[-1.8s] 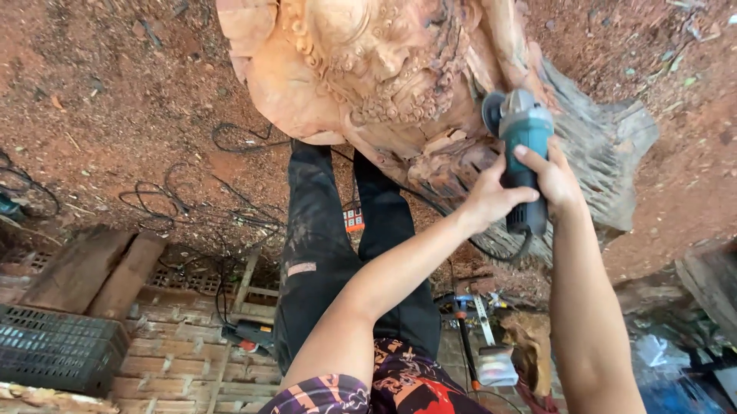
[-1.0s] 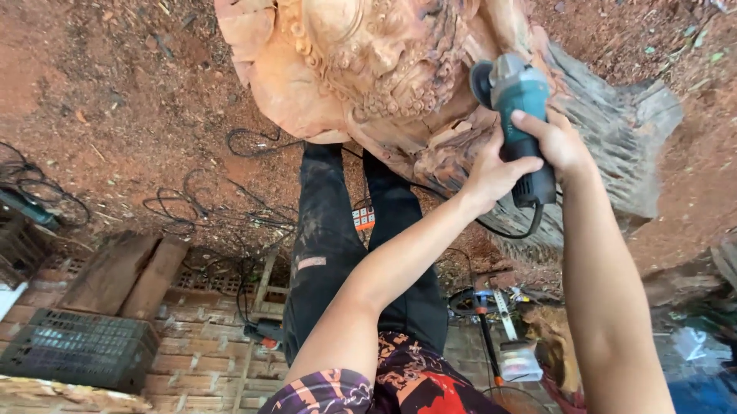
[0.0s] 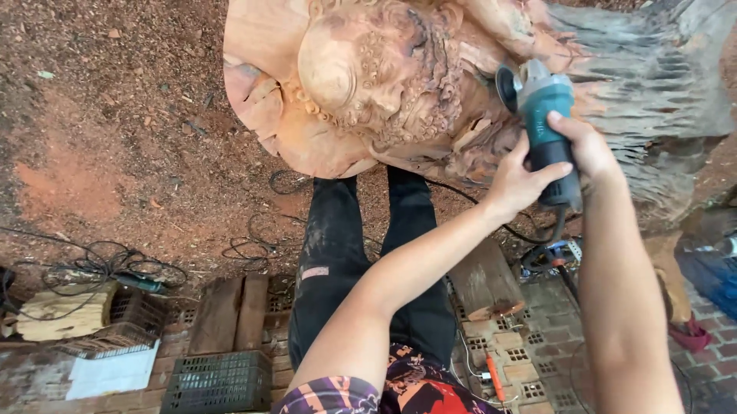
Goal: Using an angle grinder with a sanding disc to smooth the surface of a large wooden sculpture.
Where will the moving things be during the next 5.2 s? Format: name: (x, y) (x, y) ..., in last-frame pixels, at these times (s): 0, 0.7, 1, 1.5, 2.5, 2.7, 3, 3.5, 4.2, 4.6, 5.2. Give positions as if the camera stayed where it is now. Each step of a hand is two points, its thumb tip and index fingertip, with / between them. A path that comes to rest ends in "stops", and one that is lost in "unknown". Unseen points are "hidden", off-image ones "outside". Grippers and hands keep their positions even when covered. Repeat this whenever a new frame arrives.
teal angle grinder with sanding disc: (547, 129) (553, 119) (535, 106) (530, 98) (553, 118) (553, 121) (562, 137) (541, 101) (520, 161) (491, 196) (452, 207)
left hand: (567, 167)/(551, 131) (572, 149)/(561, 125) (568, 135)/(532, 106) (563, 133)/(535, 106) (581, 154)/(558, 128) (585, 159)/(552, 125) (587, 182)/(564, 147) (590, 153)/(526, 112) (551, 218)/(500, 173) (495, 249)/(468, 199) (444, 261)/(434, 210)
right hand: (550, 116)/(539, 120) (541, 104)/(539, 111) (525, 96)/(528, 101) (519, 94)/(523, 99) (537, 108)/(544, 109) (537, 110)/(540, 108) (558, 125)/(547, 121) (542, 100)/(532, 93) (518, 152)/(499, 151) (480, 200)/(477, 193) (444, 205)/(435, 198)

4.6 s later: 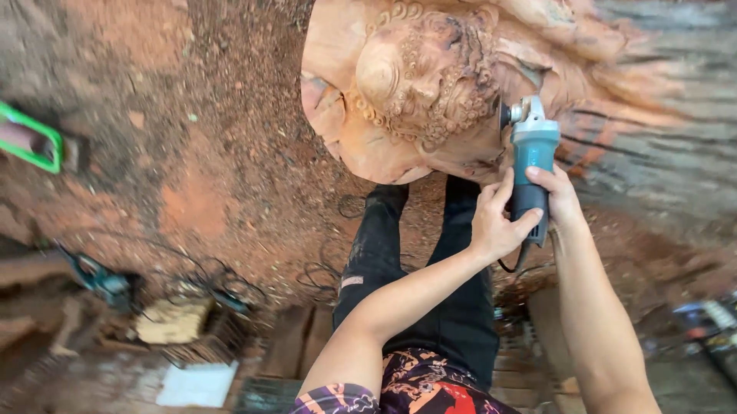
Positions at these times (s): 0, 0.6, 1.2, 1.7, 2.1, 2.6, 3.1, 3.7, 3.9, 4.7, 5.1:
teal angle grinder with sanding disc: (533, 163) (495, 185) (476, 192) (494, 184) (487, 187) (475, 204) (459, 212) (437, 211) (434, 205) (408, 220) (428, 270)
left hand: (538, 215)/(508, 169) (484, 233)/(473, 184) (468, 240)/(461, 196) (493, 237)/(483, 188) (479, 239)/(474, 191) (471, 249)/(474, 207) (450, 262)/(446, 214) (425, 254)/(427, 212) (416, 245)/(422, 204) (386, 240)/(397, 211) (423, 291)/(417, 266)
right hand: (522, 171)/(522, 167) (489, 187)/(481, 184) (479, 191)/(465, 186) (498, 175)/(481, 175) (489, 182)/(468, 178) (476, 196)/(460, 192) (462, 209)/(445, 204) (439, 206)/(424, 203) (441, 204)/(425, 196) (397, 221)/(402, 214) (400, 278)/(423, 265)

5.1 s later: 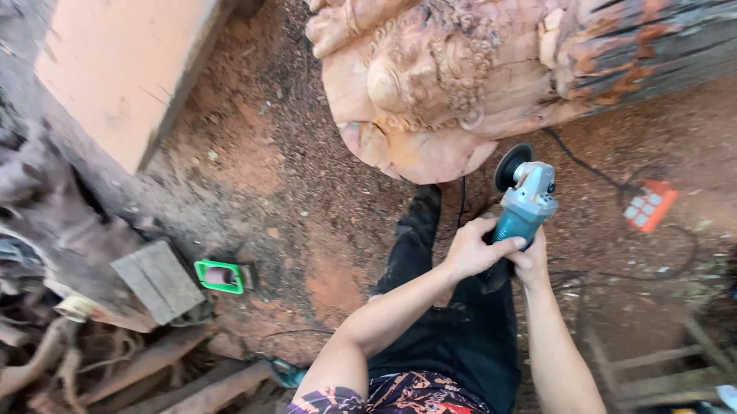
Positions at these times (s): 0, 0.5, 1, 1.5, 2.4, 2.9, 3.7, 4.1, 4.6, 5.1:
teal angle grinder with sanding disc: (517, 221) (607, 230) (578, 114) (594, 101) (592, 101) (678, 47) outside outside outside outside
left hand: (520, 245)/(506, 225) (609, 254)/(597, 234) (568, 124)/(568, 130) (587, 109)/(583, 117) (606, 117)/(601, 113) (692, 56)/(683, 64) outside outside outside outside
right hand: (487, 242)/(511, 220) (578, 250)/(610, 228) (567, 131)/(597, 115) (583, 104)/(609, 106) (600, 118)/(623, 99) (681, 73)/(713, 40) outside outside outside outside

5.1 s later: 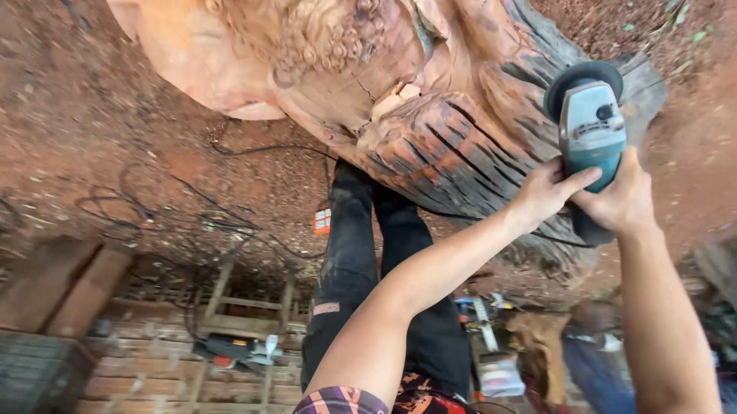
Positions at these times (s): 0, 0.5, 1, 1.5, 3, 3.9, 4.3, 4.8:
teal angle grinder with sanding disc: (591, 151) (576, 127) (556, 118) (522, 104) (534, 110) (547, 112) (530, 127) (554, 114)
left hand: (593, 173)/(589, 168) (584, 159)/(587, 141) (564, 147)/(570, 126) (524, 132)/(545, 107) (527, 141)/(550, 110) (551, 142)/(560, 118) (533, 149)/(544, 138) (541, 125)/(553, 136)
right hand: (574, 182)/(609, 161) (566, 172)/(609, 138) (551, 155)/(588, 123) (523, 140)/(557, 111) (536, 142)/(566, 116) (542, 144)/(575, 119) (530, 160)/(558, 134) (544, 144)/(565, 129)

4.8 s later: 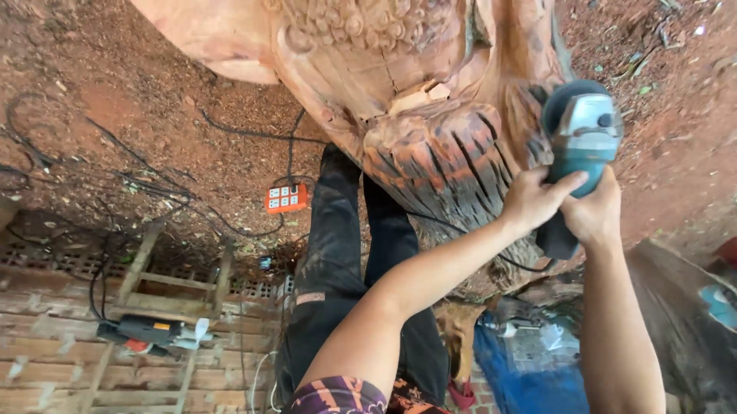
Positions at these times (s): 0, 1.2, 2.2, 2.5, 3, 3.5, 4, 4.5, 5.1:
teal angle grinder with sanding disc: (578, 163) (593, 170) (577, 155) (589, 170) (575, 189) (566, 181) (539, 230) (545, 230) (537, 234)
left hand: (578, 178)/(572, 184) (610, 186)/(582, 177) (583, 178)/(580, 159) (593, 194)/(587, 189) (584, 218)/(582, 208) (564, 199)/(571, 194) (553, 265)/(535, 238) (556, 271)/(534, 225) (542, 284)/(518, 234)
right hand: (558, 188)/(575, 176) (575, 183)/(589, 179) (556, 178)/(590, 155) (570, 191)/(586, 177) (567, 210)/(589, 188) (551, 201)/(587, 185) (533, 247)/(544, 229) (530, 248)/(540, 225) (523, 254)/(526, 230)

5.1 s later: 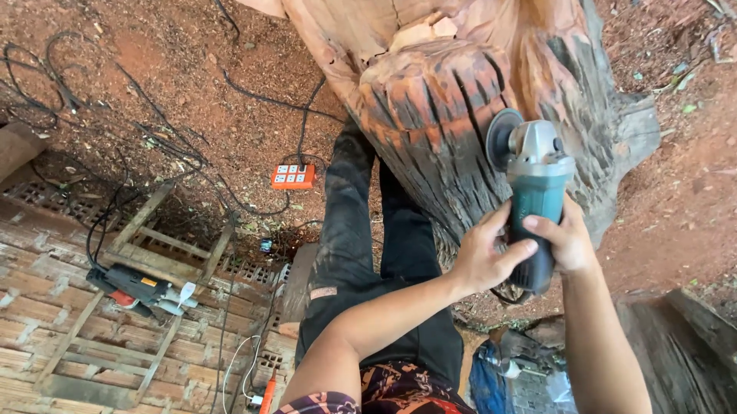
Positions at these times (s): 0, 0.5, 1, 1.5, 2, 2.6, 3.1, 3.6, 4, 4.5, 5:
teal angle grinder with sanding disc: (537, 199) (462, 209) (472, 207) (514, 204) (553, 209) (550, 184) (556, 177) (551, 186) (547, 191) (532, 209) (538, 186)
left hand: (534, 248)/(514, 197) (472, 218)/(473, 224) (474, 228)/(469, 221) (501, 231)/(502, 223) (555, 248)/(547, 224) (562, 227)/(547, 191) (567, 227)/(545, 186) (553, 233)/(533, 192) (548, 242)/(529, 195) (534, 262)/(522, 210) (533, 235)/(521, 184)
right hand: (518, 223)/(526, 200) (458, 240)/(484, 207) (456, 228)/(485, 212) (493, 231)/(518, 211) (527, 222)/(537, 210) (529, 203)/(538, 199) (534, 194)/(540, 192) (527, 198)/(534, 195) (522, 205)/(531, 201) (511, 219)/(526, 216) (511, 195)/(529, 191)

